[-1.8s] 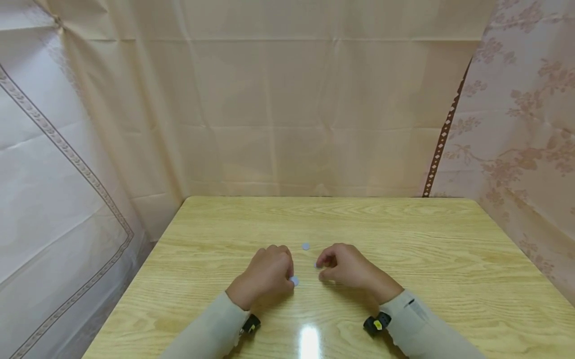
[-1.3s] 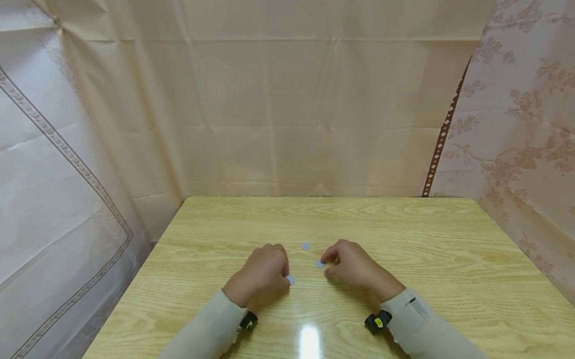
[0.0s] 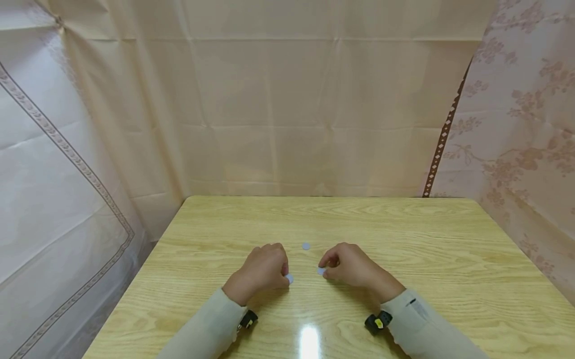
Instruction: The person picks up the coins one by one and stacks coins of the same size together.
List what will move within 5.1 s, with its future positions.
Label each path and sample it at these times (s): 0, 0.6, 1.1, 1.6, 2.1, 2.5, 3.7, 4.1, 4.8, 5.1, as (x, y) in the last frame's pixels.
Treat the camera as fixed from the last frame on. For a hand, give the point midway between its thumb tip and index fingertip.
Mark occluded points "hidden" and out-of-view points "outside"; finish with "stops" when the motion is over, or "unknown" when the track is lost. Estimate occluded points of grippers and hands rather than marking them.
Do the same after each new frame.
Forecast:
left hand: (285, 281) (286, 280) (286, 281) (285, 280) (285, 280) (285, 280) (285, 279) (286, 271) (304, 220) (311, 228)

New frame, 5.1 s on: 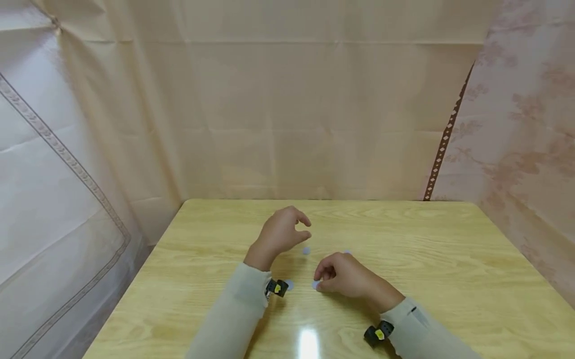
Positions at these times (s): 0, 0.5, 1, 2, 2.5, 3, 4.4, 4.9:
left hand: (312, 232) (310, 244) (311, 249) (306, 256) (304, 256) (303, 257) (310, 253) (311, 259)

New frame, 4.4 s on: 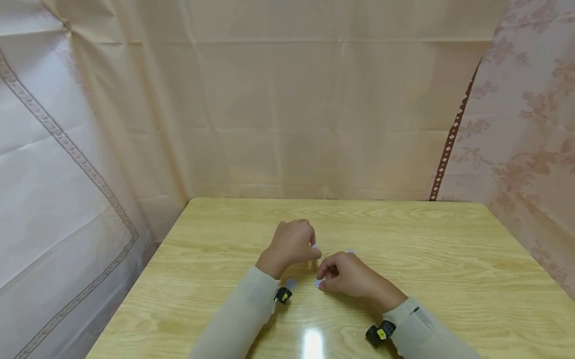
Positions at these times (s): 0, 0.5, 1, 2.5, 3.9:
small silver coin: (314, 246) (315, 254) (316, 263) (318, 278) (315, 281)
left hand: (313, 251) (314, 258) (318, 268) (314, 282) (308, 283)

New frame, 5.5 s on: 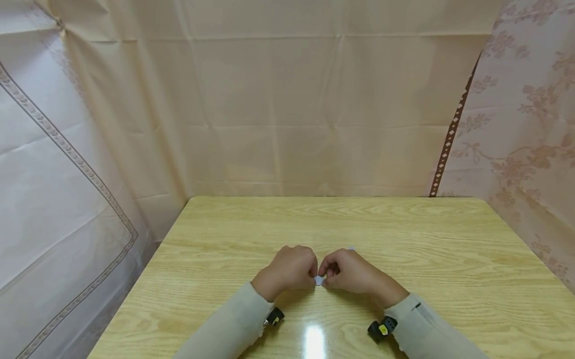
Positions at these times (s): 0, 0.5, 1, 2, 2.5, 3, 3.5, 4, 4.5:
right hand: (324, 280) (322, 281) (323, 281) (331, 274) (343, 273) (354, 270) (364, 267) (366, 271) (364, 277)

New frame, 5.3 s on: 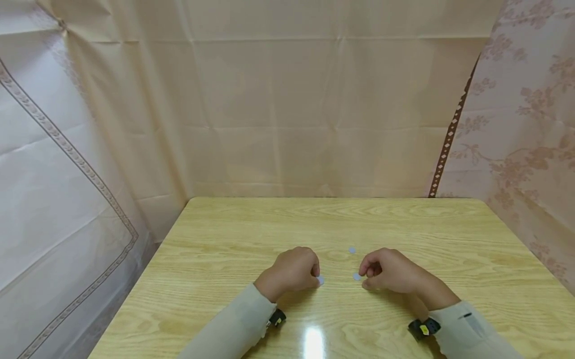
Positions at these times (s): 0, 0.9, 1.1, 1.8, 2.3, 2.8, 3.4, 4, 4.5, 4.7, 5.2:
left hand: (317, 282) (318, 283) (318, 282) (317, 282) (318, 281) (320, 273) (348, 217) (359, 238) (362, 248) (363, 251) (364, 256)

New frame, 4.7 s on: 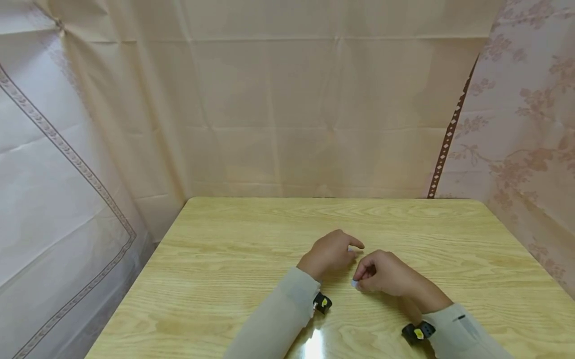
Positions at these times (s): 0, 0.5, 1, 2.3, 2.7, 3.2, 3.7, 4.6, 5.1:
small silver coin: (351, 248) (352, 251) (350, 252) (343, 250) (345, 253) (347, 256) (351, 258) (361, 248) (361, 261)
left hand: (360, 252) (361, 256) (359, 259) (344, 251) (344, 253) (346, 257) (351, 258) (363, 250) (363, 264)

